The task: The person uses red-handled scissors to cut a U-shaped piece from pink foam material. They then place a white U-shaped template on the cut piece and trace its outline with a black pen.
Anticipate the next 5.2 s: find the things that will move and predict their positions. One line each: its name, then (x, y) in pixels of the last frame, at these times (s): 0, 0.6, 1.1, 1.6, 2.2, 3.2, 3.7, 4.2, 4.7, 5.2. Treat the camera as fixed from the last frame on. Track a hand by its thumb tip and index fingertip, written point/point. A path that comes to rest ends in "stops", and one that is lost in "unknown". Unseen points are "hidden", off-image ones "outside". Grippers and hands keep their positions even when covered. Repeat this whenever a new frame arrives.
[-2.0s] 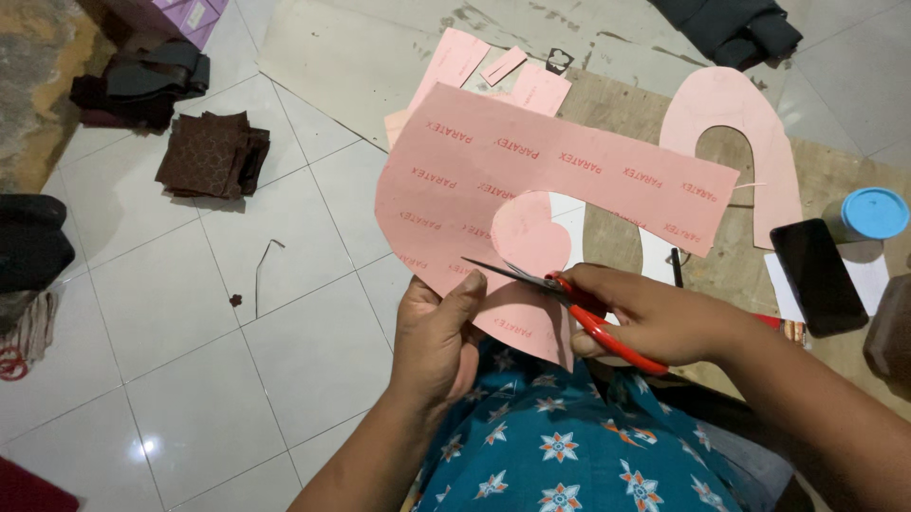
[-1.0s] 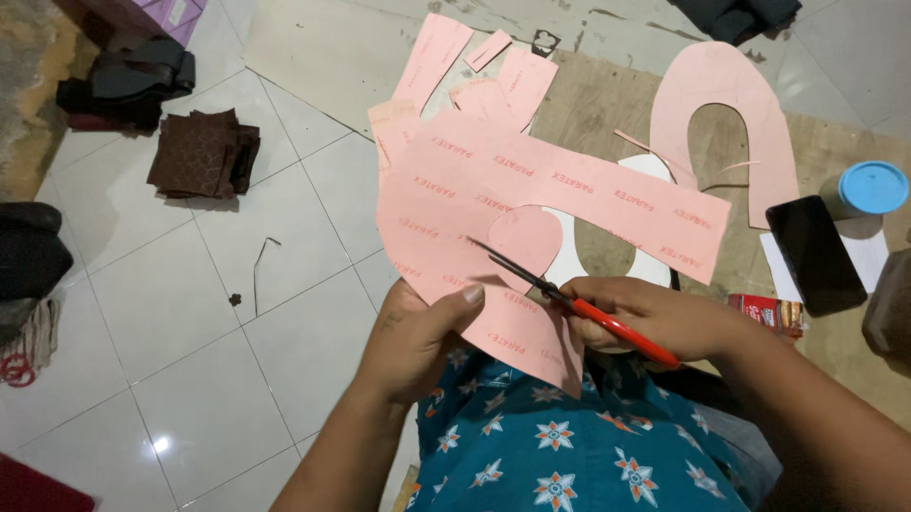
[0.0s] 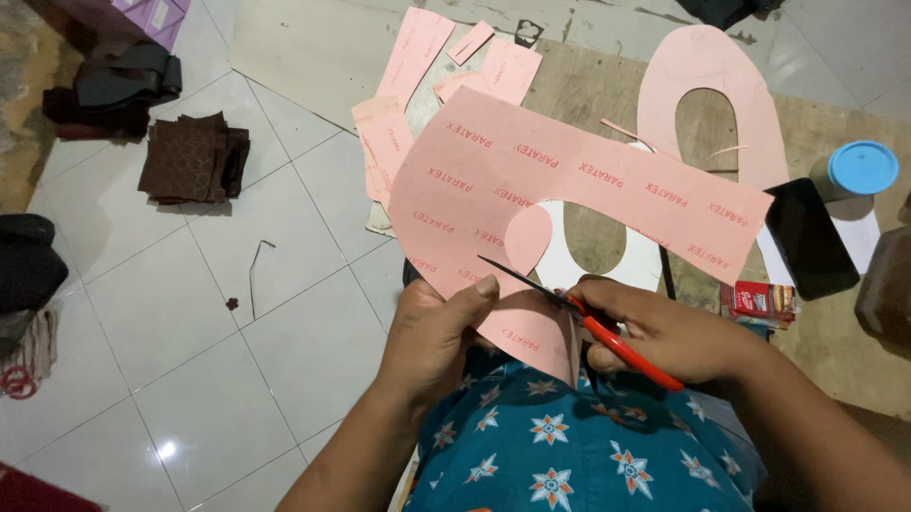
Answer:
red-handled scissors: (575, 307) (608, 251) (739, 153) (739, 181) (721, 196) (716, 198) (651, 232) (700, 210) (692, 228) (688, 221)
pink U-shaped foam piece with traced outline: (455, 210) (400, 216) (528, 287) (541, 282) (561, 278) (560, 273) (561, 257) (549, 291) (548, 308) (552, 315)
left hand: (487, 281)/(495, 291) (478, 256)/(477, 230) (437, 250)/(466, 219) (498, 249)/(511, 229) (516, 242)/(529, 225) (507, 240)/(458, 194) (556, 255)/(555, 210) (484, 234)/(501, 210) (493, 246)/(506, 224) (494, 247)/(509, 225)
right hand: (585, 359)/(563, 308) (566, 273)/(580, 231) (664, 191)/(672, 158) (682, 210)/(696, 193) (661, 226)/(659, 218) (654, 220)/(655, 207) (601, 269)/(606, 233) (653, 222)/(649, 219) (631, 253)/(640, 220) (631, 244)/(654, 238)

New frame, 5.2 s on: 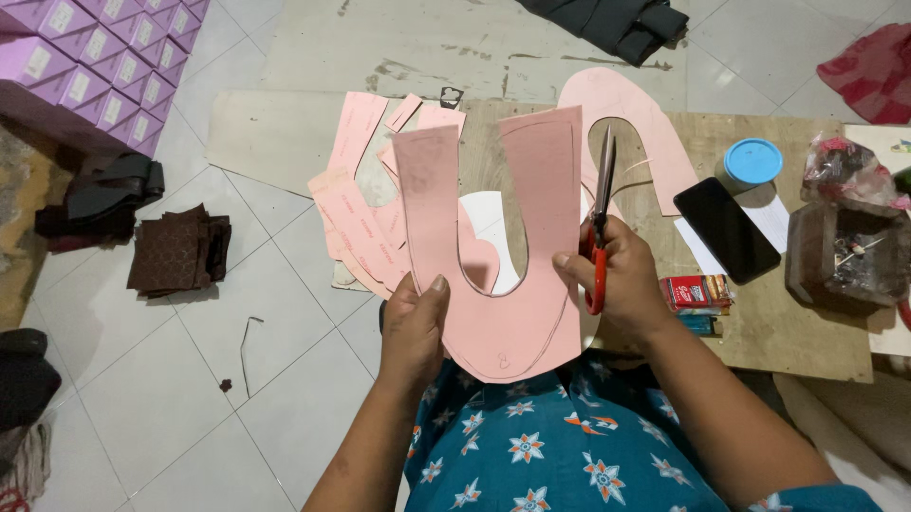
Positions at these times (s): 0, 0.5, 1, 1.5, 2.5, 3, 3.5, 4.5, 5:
red-handled scissors: (599, 230) (615, 216) (599, 236) (611, 211) (630, 176) (606, 252) (637, 207) (660, 222) (660, 222)
pink U-shaped foam piece with traced outline: (501, 333) (499, 319) (492, 303) (517, 295) (510, 202) (517, 267) (450, 271) (439, 280) (472, 281)
white U-shaped template: (485, 216) (485, 216) (485, 216) (485, 216) (485, 216) (485, 216) (485, 216) (559, 278) (623, 246)
left hand: (438, 280)/(451, 259) (436, 284)/(438, 250) (420, 289)/(425, 247) (388, 273)/(448, 262) (469, 319)/(492, 269) (483, 277)/(476, 264) (415, 274)/(405, 257) (388, 276)/(404, 255) (419, 261)/(426, 247)
right hand: (558, 258)/(577, 250) (572, 248)/(580, 234) (563, 271)/(568, 256) (577, 242)/(585, 224) (601, 200)/(584, 193) (560, 275)/(562, 267) (626, 234)/(655, 229) (568, 307)/(559, 272) (693, 249)/(663, 221)

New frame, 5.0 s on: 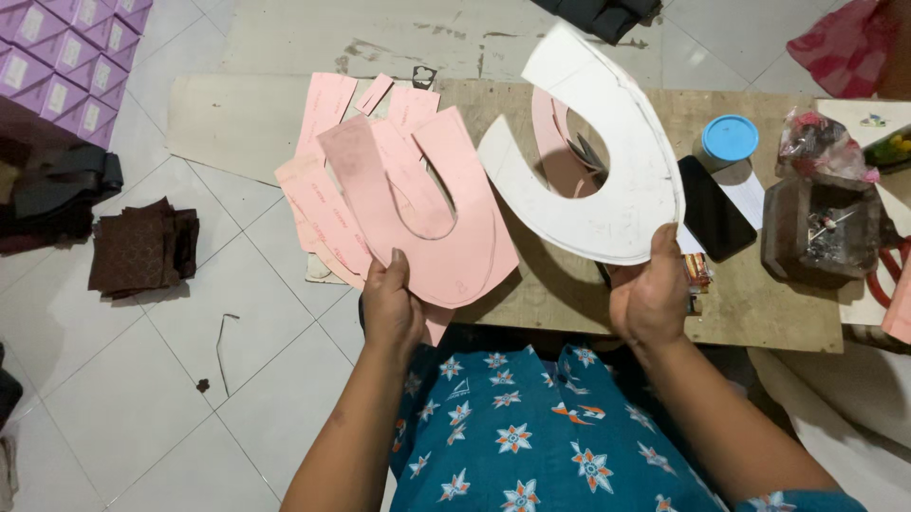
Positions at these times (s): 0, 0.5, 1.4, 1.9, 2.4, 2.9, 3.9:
pink U-shaped foam piece with traced outline: (450, 270) (461, 257) (434, 224) (434, 224) (434, 224) (449, 227) (481, 226)
white U-shaped template: (605, 228) (586, 216) (530, 191) (446, 195) (445, 216) (454, 221) (481, 243)
left hand: (396, 250)/(403, 236) (438, 233)/(393, 206) (427, 236)/(409, 200) (420, 237)/(416, 206) (419, 240)/(406, 204) (431, 238)/(391, 198) (419, 213)/(432, 217)
right hand: (674, 228)/(643, 201) (634, 226)/(630, 203) (579, 236)/(586, 219) (505, 272)/(492, 244) (509, 260)/(532, 223) (529, 213)/(529, 200) (531, 218)/(534, 193)

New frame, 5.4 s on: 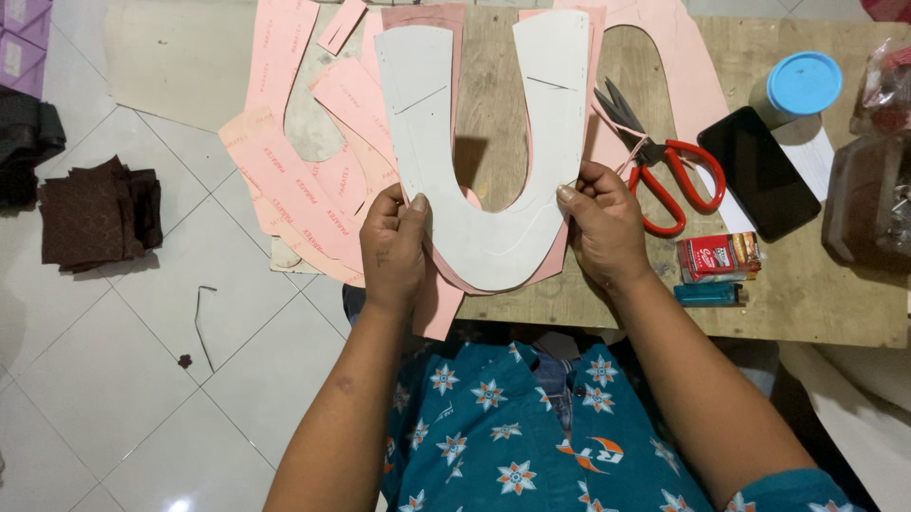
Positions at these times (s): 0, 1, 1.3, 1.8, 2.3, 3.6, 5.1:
pink U-shaped foam piece with traced outline: (491, 245) (493, 253) (489, 255) (488, 254) (491, 257) (527, 332) (575, 469)
white U-shaped template: (492, 252) (487, 254) (487, 255) (489, 255) (490, 259) (509, 274) (516, 330)
left hand: (419, 200)/(426, 188) (419, 197)/(425, 195) (420, 196)/(425, 195) (422, 198)/(425, 198) (423, 199)/(428, 199) (398, 169)/(415, 145) (418, 184)/(428, 182)
right hand: (559, 182)/(561, 155) (546, 199)/(560, 162) (548, 204)/(563, 165) (549, 201)/(563, 165) (561, 181)/(565, 161) (593, 179)/(594, 159) (623, 173)/(614, 161)

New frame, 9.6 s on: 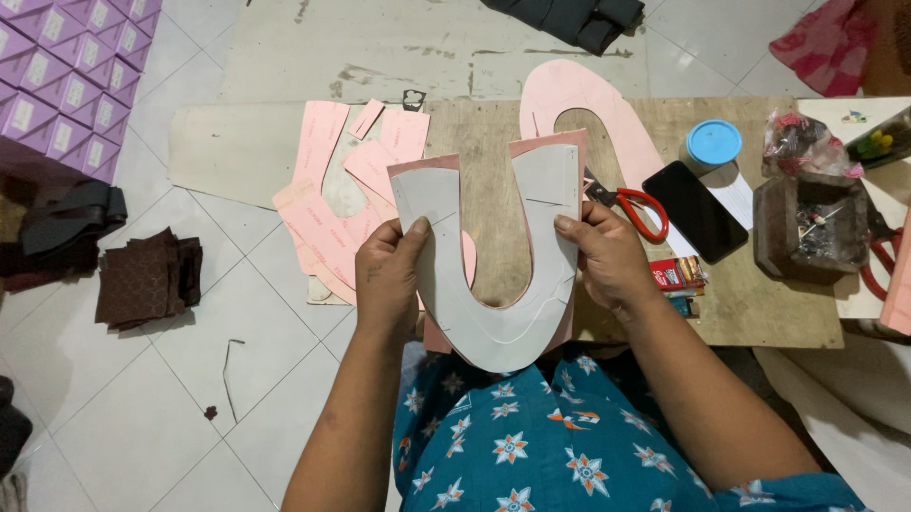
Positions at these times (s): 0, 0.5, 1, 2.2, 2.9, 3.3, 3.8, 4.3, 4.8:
pink U-shaped foam piece with traced outline: (498, 334) (498, 336) (506, 345) (513, 316) (497, 295) (497, 276) (505, 292) stops
white U-shaped template: (498, 340) (498, 341) (506, 350) (513, 321) (497, 300) (497, 278) (505, 296) stops
left hand: (422, 223)/(428, 222) (420, 221)/(427, 221) (424, 218)/(431, 220) (467, 269)/(470, 257) (446, 253)/(452, 244) (456, 261)/(463, 250) (477, 274)/(478, 237) stops
right hand: (562, 220)/(557, 213) (562, 220)/(557, 213) (563, 220)/(558, 214) (589, 203)/(586, 198) (550, 243)/(543, 226) (560, 246)/(554, 228) (560, 239)/(559, 224) (553, 248)/(546, 226) (552, 247)/(544, 227)

